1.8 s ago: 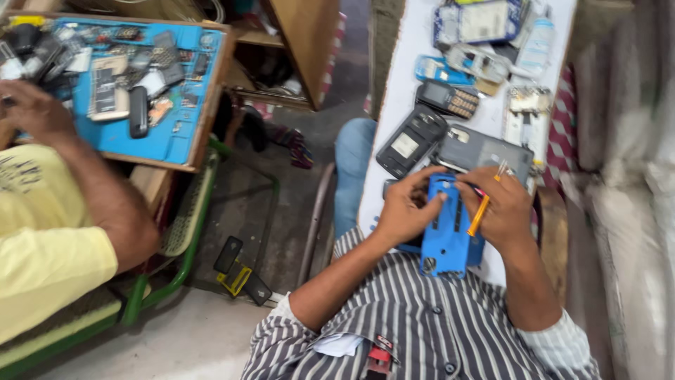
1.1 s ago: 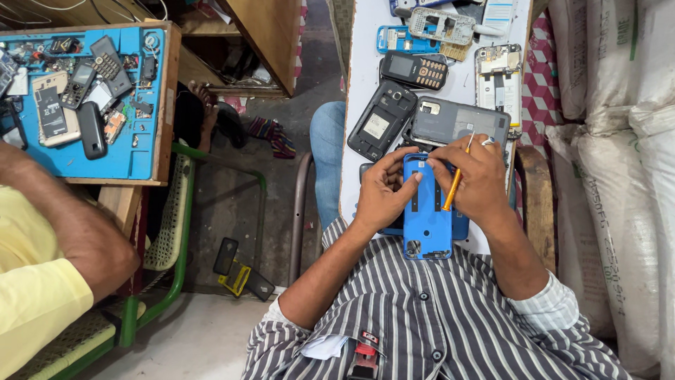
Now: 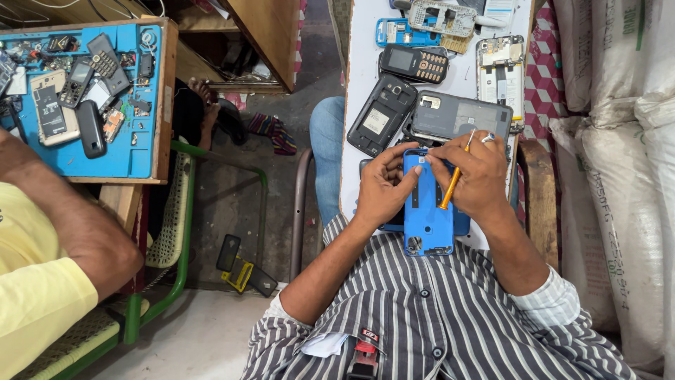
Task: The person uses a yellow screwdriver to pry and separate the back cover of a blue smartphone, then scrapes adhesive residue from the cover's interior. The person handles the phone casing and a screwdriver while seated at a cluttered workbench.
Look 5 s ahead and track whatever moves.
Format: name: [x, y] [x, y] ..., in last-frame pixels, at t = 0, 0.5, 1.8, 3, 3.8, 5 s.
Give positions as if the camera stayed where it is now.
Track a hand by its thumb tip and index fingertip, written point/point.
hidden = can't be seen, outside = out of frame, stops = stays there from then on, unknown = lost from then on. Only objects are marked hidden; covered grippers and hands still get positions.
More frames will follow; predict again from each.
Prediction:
blue phone back cover: [428, 204] [428, 204] [424, 209] [420, 217] [424, 217] [430, 207]
yellow screwdriver: [455, 178] [457, 176] [455, 180] [459, 190] [463, 191] [475, 179]
left hand: [419, 170]/[417, 145] [420, 170]/[417, 144] [411, 154]/[419, 151] [420, 159]/[424, 158] [428, 162]/[426, 159] [419, 154]/[420, 150]
right hand: [428, 159]/[434, 155] [428, 159]/[434, 154] [424, 165]/[434, 156] [427, 173]/[437, 165] [431, 170]/[442, 162] [436, 170]/[438, 150]

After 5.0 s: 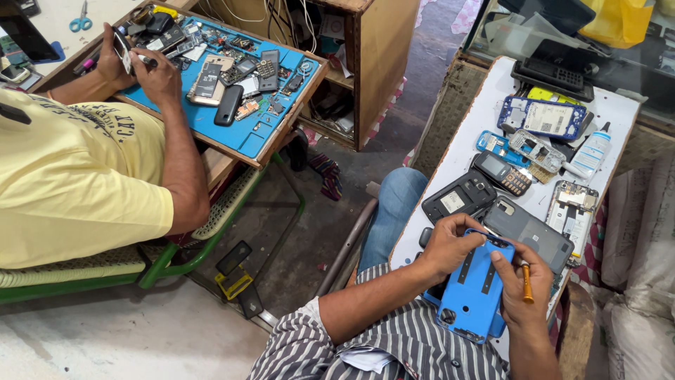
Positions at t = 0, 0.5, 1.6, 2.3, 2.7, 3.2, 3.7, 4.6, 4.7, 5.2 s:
yellow screwdriver: [526, 279] [527, 275] [517, 281] [513, 289] [519, 284] [514, 272] [510, 272] [512, 274] stops
left hand: [483, 237]/[484, 234] [470, 230]/[487, 232] [472, 243]/[480, 235] [475, 245]/[481, 238] [474, 246]/[478, 240] [469, 243]/[473, 233] stops

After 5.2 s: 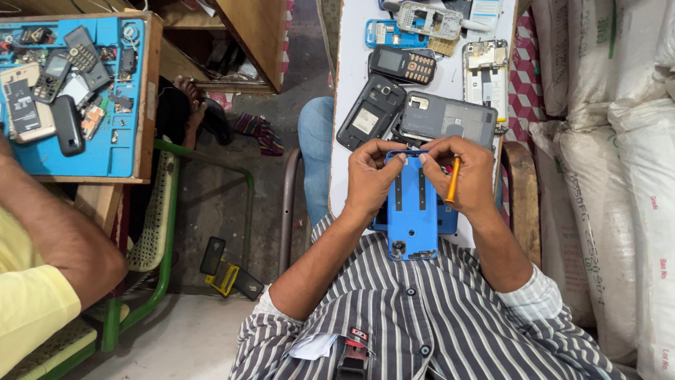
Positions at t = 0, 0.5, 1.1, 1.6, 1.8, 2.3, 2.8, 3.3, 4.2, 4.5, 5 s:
yellow screwdriver: [455, 176] [457, 178] [467, 173] [459, 178] [457, 179] [453, 179] [466, 166] [460, 167] [454, 174] [458, 173] [465, 158]
left hand: [402, 157]/[403, 151] [410, 159]/[410, 151] [415, 162]/[416, 152] [418, 161]/[417, 152] [417, 160]/[417, 152] [416, 156]/[414, 152] [401, 149]/[404, 141] [400, 147]/[404, 140] [409, 153]/[411, 144] [410, 157]/[411, 148] [403, 151]/[410, 144]
right hand: [423, 157]/[428, 156] [423, 159]/[425, 157] [430, 159]/[430, 163] [429, 160]/[432, 161] [429, 161]/[431, 160] [424, 159]/[436, 161] [428, 149]/[436, 150] [421, 150]/[430, 149] [425, 150]/[434, 156] [425, 151]/[436, 157] [427, 146]/[439, 145]

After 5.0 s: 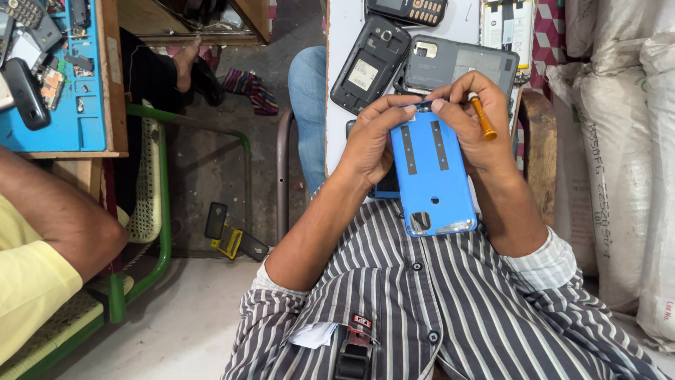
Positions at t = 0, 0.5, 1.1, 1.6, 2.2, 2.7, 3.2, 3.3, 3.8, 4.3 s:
blue phone back cover: [432, 170] [431, 165] [433, 166] [419, 196] [428, 204] [441, 178] [428, 190] [428, 189] [427, 186] [425, 183]
yellow screwdriver: [482, 115] [483, 115] [489, 117] [483, 149] [481, 167] [497, 147] [489, 156] stops
left hand: [410, 109]/[419, 102] [396, 101]/[421, 102] [403, 106]/[428, 111] [414, 126]/[426, 127] [419, 139]/[429, 131] [452, 222]/[428, 126] [450, 220]/[432, 149] [450, 219]/[434, 149] [451, 215]/[431, 145] [451, 214]/[428, 145]
right hand: [438, 102]/[453, 101] [443, 103]/[453, 99] [452, 111]/[458, 108] [441, 141]/[455, 137] [448, 147]/[470, 158] [462, 128]/[484, 134] [453, 132]/[473, 140] stops

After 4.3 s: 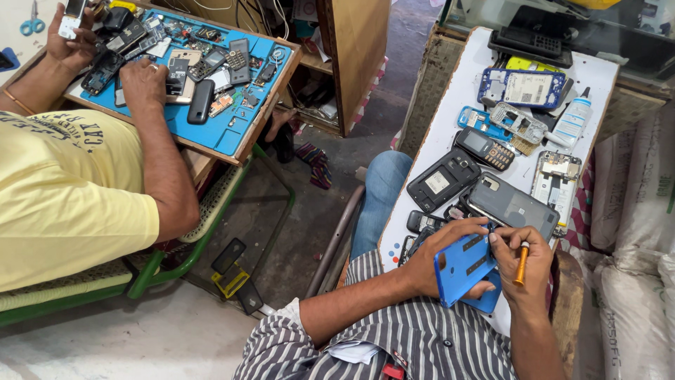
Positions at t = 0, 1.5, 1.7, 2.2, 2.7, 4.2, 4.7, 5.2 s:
blue phone back cover: [465, 266] [470, 279] [469, 275] [467, 273] [465, 270] stops
left hand: [488, 293]/[483, 233] [486, 300]/[493, 242] [485, 299]/[493, 240] [486, 298]/[492, 238] [486, 297]/[485, 239] stops

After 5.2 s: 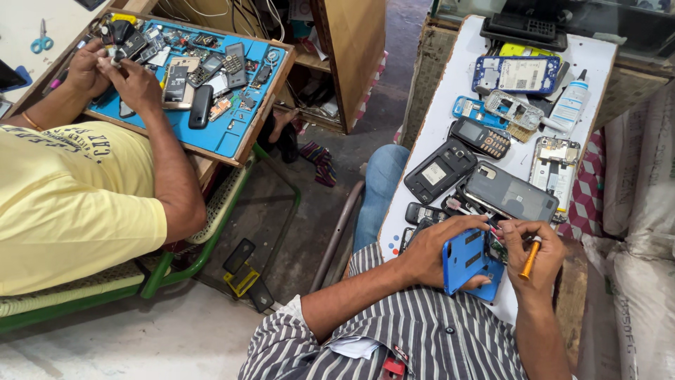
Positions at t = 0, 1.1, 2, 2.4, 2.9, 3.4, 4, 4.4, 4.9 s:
blue phone back cover: [464, 260] [464, 260] [462, 259] [464, 260] [461, 256] [467, 265] [466, 266] [463, 256] [425, 220]
left hand: [485, 284]/[485, 227] [484, 286]/[485, 228] [484, 285]/[483, 226] [485, 284]/[480, 226] [483, 277]/[477, 220] [482, 291]/[490, 239] [480, 289]/[487, 240] [481, 285]/[482, 227] [463, 240]/[430, 186]
right hand: [507, 223]/[512, 232] [506, 225]/[511, 230] [508, 224]/[511, 231] [511, 225]/[514, 232] [512, 227]/[515, 233] [500, 236]/[506, 218] [499, 230]/[500, 219] [500, 223]/[498, 215] [533, 222]/[526, 225]

